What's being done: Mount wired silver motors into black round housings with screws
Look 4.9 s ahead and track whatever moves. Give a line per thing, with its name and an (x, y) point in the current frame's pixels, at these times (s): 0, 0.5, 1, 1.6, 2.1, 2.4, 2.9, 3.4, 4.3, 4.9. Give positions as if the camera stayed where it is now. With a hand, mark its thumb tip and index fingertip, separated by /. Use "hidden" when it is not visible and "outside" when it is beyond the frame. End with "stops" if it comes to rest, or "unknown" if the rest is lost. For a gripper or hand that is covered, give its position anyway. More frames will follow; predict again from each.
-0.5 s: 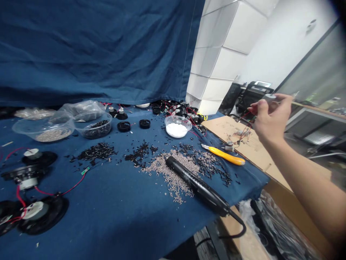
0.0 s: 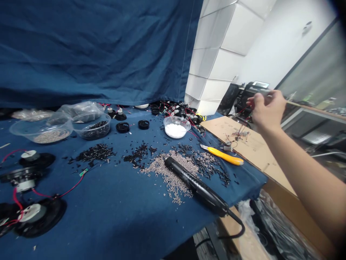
silver motor with red and black wires: (266, 99) (251, 113) (283, 100) (276, 107) (294, 99) (293, 96) (286, 102) (266, 105) (267, 108) (263, 111)
tangled bunch of wired silver motors: (228, 149) (228, 149) (232, 149) (237, 149) (233, 147) (229, 145) (226, 149) (224, 149) (228, 147) (230, 147)
right hand: (255, 99)/(256, 95) (247, 116)/(250, 112) (273, 103)/(279, 98) (268, 108)/(274, 106) (290, 97)/(295, 99) (290, 94)/(293, 97) (284, 99)/(286, 101) (262, 106)/(266, 104) (265, 105)/(261, 108) (255, 110)/(258, 111)

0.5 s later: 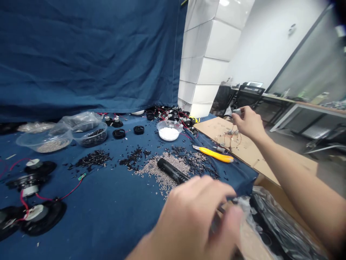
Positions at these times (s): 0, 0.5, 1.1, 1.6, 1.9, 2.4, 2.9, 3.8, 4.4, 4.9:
silver motor with red and black wires: (237, 113) (257, 101) (255, 107) (268, 99) (267, 96) (261, 102) (244, 106) (245, 108) (242, 111) (240, 117)
tangled bunch of wired silver motors: (221, 149) (224, 149) (228, 148) (225, 146) (220, 144) stops
left hand: (234, 199)/(236, 198) (229, 151)/(228, 139) (233, 151)/(232, 150) (231, 140)/(230, 140) (225, 136)/(227, 135) (221, 141)/(221, 135) (219, 139)/(218, 138) (231, 135)/(226, 141) (228, 135)/(229, 139) (223, 137)/(224, 141)
right hand: (233, 116)/(236, 112) (249, 104)/(254, 99) (248, 108)/(254, 106) (264, 97)/(270, 98) (264, 95)/(268, 97) (257, 100)/(262, 101) (239, 106)/(243, 105) (243, 105)/(242, 108) (235, 110)/(240, 111) (235, 114)/(236, 119)

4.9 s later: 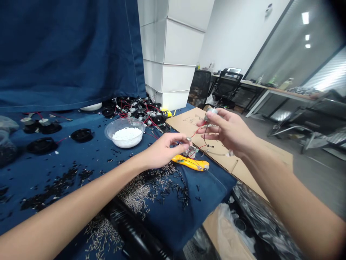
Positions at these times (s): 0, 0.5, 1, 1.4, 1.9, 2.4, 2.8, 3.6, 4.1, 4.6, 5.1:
silver motor with red and black wires: (212, 114) (304, 42) hidden outside outside outside outside outside outside outside outside
tiny white plastic gear: hidden hidden hidden hidden hidden hidden (105, 119) (79, 123) outside outside outside
left hand: (190, 146)/(192, 151) (176, 149)/(182, 146) outside/(12, 239) unknown
right hand: (205, 111)/(207, 116) (329, 12)/(307, 36) unknown

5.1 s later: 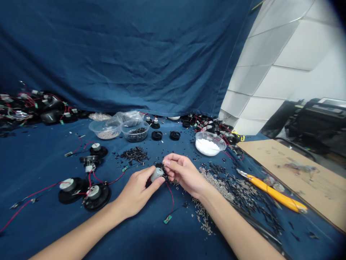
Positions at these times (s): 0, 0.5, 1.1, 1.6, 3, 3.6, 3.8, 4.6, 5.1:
silver motor with red and black wires: (157, 174) (157, 176) (157, 176) (156, 175) (157, 177) (159, 181) (159, 180) (160, 182) (158, 180)
tiny white plastic gear: (164, 162) (164, 168) (163, 171) (162, 171) (163, 173) hidden hidden (167, 176) hidden
left hand: (164, 178)/(160, 184) (164, 178)/(161, 185) (163, 178)/(159, 186) (163, 177)/(154, 186) (164, 179)/(153, 187) (165, 185)/(157, 187) (164, 185)/(157, 187) (166, 185)/(159, 190) (164, 181)/(155, 190)
right hand: (163, 162)/(165, 165) (163, 166)/(164, 168) (162, 167)/(163, 170) (162, 169)/(163, 172) (162, 168)/(168, 179) (162, 172)/(176, 182) (161, 172)/(175, 182) (165, 164)/(172, 184) (162, 166)/(173, 182)

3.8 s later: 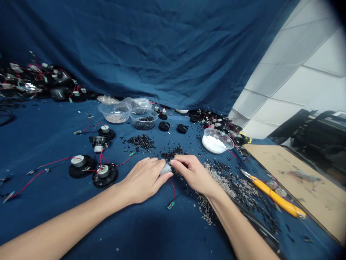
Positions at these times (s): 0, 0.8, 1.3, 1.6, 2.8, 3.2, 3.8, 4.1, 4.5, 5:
silver motor with red and black wires: (166, 168) (167, 170) (166, 167) (165, 167) (161, 170) (165, 164) (160, 189) (162, 189) (166, 189) (166, 191)
left hand: (171, 173)/(163, 174) (174, 173)/(164, 177) (172, 169)/(162, 177) (173, 169)/(164, 180) (165, 161)/(165, 190) (167, 154)/(168, 196) (172, 157)/(175, 164) (174, 159)/(177, 169) (170, 158)/(173, 165) (167, 156)/(171, 164)
right hand: (171, 160)/(183, 172) (175, 153)/(179, 173) (173, 155)/(181, 171) (172, 155)/(178, 172) (163, 176)/(160, 161) (163, 172)/(163, 163) (158, 198)/(155, 189) (161, 188)/(161, 189) (162, 166)/(162, 184) (165, 165)/(160, 181)

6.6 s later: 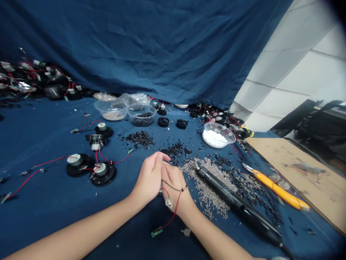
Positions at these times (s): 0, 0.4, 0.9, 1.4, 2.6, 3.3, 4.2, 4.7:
left hand: (164, 155)/(170, 162) (162, 154)/(168, 161) (164, 158)/(169, 162) (165, 165)/(172, 165) (164, 169)/(172, 169) (166, 170)/(176, 169) (163, 149)/(169, 152) (161, 149)/(168, 151)
right hand: (159, 166)/(154, 178) (161, 165)/(152, 176) (162, 165)/(153, 176) (164, 167)/(160, 182) (162, 169)/(158, 183) (164, 175)/(158, 179) (165, 171)/(165, 187) (162, 158)/(159, 175)

